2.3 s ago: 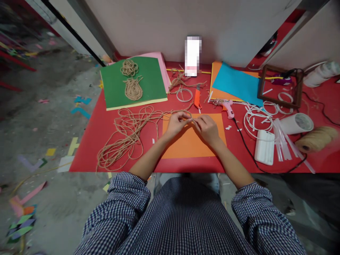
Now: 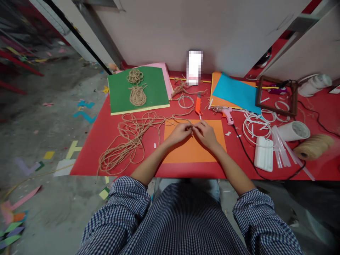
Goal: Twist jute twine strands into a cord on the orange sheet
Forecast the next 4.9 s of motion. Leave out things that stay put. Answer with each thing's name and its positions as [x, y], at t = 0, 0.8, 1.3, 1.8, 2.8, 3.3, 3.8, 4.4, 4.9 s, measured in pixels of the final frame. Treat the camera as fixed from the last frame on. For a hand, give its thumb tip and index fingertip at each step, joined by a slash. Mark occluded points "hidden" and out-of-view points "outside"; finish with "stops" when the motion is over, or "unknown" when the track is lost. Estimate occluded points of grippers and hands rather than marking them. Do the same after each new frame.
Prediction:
short twisted jute cord: [191, 126] [193, 126] [192, 128] [193, 127] [196, 127] [196, 125] [194, 128] [195, 132] [194, 133]
left hand: [192, 131]/[195, 133] [195, 128]/[199, 125] [195, 130]/[198, 128] [195, 128]/[196, 131] [196, 126]/[195, 133] [194, 126]/[193, 133] [197, 129]/[194, 136] [195, 131]/[193, 140] [193, 129]/[184, 136]
right hand: [194, 129]/[192, 129] [195, 127]/[194, 128] [194, 130]/[193, 129] [195, 126]/[195, 129] [197, 125]/[199, 129] [201, 122]/[203, 126] [195, 127]/[195, 135] [195, 131]/[197, 140] [196, 131]/[199, 141]

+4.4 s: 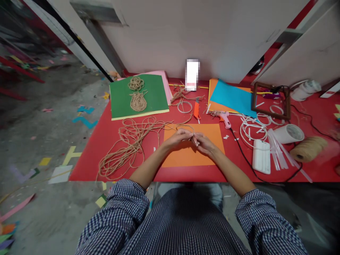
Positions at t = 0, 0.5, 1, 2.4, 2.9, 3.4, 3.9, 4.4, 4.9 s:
short twisted jute cord: [193, 135] [192, 137] [190, 137] [188, 136] [192, 131] [204, 128] [210, 141] [202, 131] [201, 137]
left hand: [194, 135]/[192, 143] [192, 132]/[183, 139] [189, 123]/[190, 135] [187, 122]/[190, 126] [176, 114]/[179, 116] [191, 137]/[186, 143] [199, 154]/[191, 154] [177, 138]/[173, 145] [181, 139]/[177, 143]
right hand: [194, 134]/[196, 143] [195, 134]/[197, 144] [192, 138]/[196, 145] [187, 136]/[189, 141] [206, 131]/[208, 135] [236, 116]/[230, 124] [235, 115]/[232, 123] [228, 123]/[227, 126] [223, 137]/[221, 136]

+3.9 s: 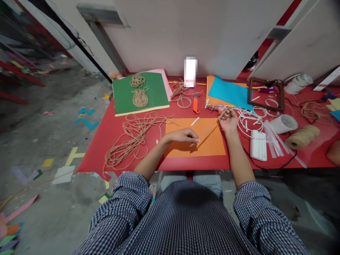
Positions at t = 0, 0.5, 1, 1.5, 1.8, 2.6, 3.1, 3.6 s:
short twisted jute cord: [209, 130] [201, 122] [201, 129] [196, 147] [194, 156] [193, 151] stops
left hand: [199, 141]/[192, 142] [179, 129]/[175, 136] [182, 131]/[178, 136] [174, 139]/[174, 140] [183, 138]/[184, 137] [188, 123]/[187, 129] stops
right hand: [231, 106]/[229, 114] [226, 114]/[225, 118] [221, 127]/[219, 127] [219, 139]/[218, 140] [206, 137]/[205, 138] [197, 126]/[200, 130] [196, 127]/[199, 131] [196, 128]/[199, 133]

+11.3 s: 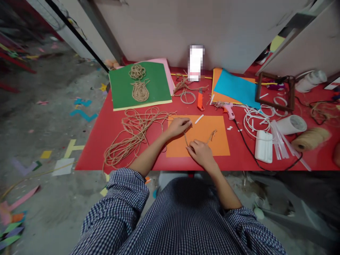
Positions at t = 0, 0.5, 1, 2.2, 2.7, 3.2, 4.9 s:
short twisted jute cord: [200, 145] [200, 144] [199, 145] [183, 84] [172, 94] stops
left hand: [191, 122]/[191, 126] [188, 126]/[192, 127] [193, 130]/[187, 133] [175, 114]/[170, 112] [175, 115]/[171, 114] [176, 112]/[173, 112] [169, 111]/[168, 113]
right hand: [188, 147]/[191, 150] [193, 144]/[194, 149] [191, 145]/[192, 148] [185, 101]/[187, 106] [175, 98]/[176, 95] [179, 109]/[179, 111] unknown

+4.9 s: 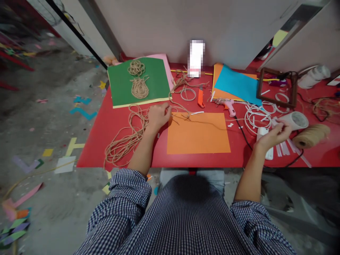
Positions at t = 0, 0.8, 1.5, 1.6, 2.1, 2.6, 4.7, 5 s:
left hand: [170, 108]/[169, 110] [175, 111]/[173, 113] [166, 110]/[162, 104] [172, 109]/[171, 102] [186, 111]/[185, 121] [191, 103]/[193, 112] [182, 104]/[180, 114] [183, 106]/[185, 113]

